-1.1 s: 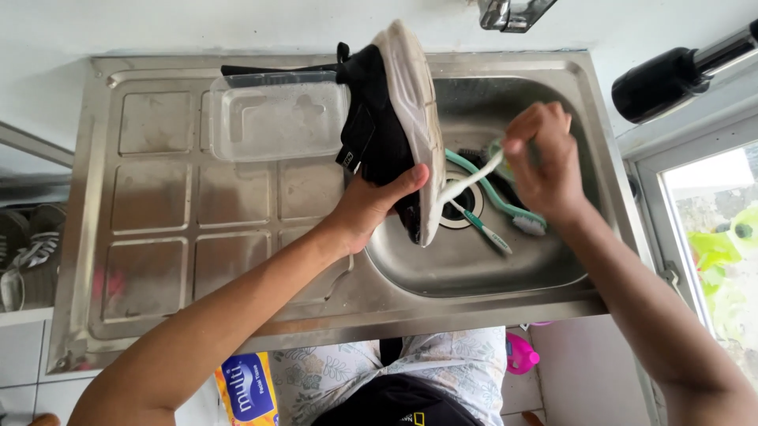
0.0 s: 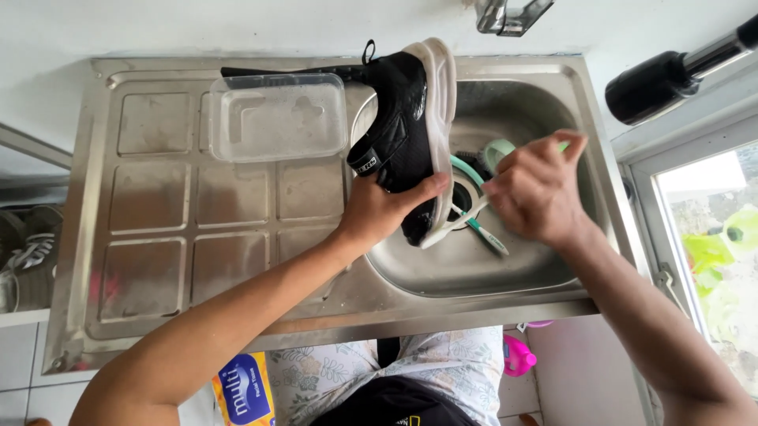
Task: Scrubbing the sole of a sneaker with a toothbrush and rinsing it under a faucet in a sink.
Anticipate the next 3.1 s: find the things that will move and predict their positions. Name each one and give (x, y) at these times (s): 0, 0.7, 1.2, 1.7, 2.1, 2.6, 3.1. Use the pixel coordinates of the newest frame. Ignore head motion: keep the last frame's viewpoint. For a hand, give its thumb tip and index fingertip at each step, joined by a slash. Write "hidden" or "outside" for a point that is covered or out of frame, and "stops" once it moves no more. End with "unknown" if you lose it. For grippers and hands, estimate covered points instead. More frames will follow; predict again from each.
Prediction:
white and pale green toothbrush: (480, 205) (500, 181) (487, 192) (501, 175) (480, 209) stops
right hand: (486, 188)/(501, 194) (523, 147)/(538, 166) (501, 161)/(518, 167) (536, 133)/(545, 158) (494, 172)/(513, 197) (489, 171)/(510, 195) (482, 168)/(504, 190)

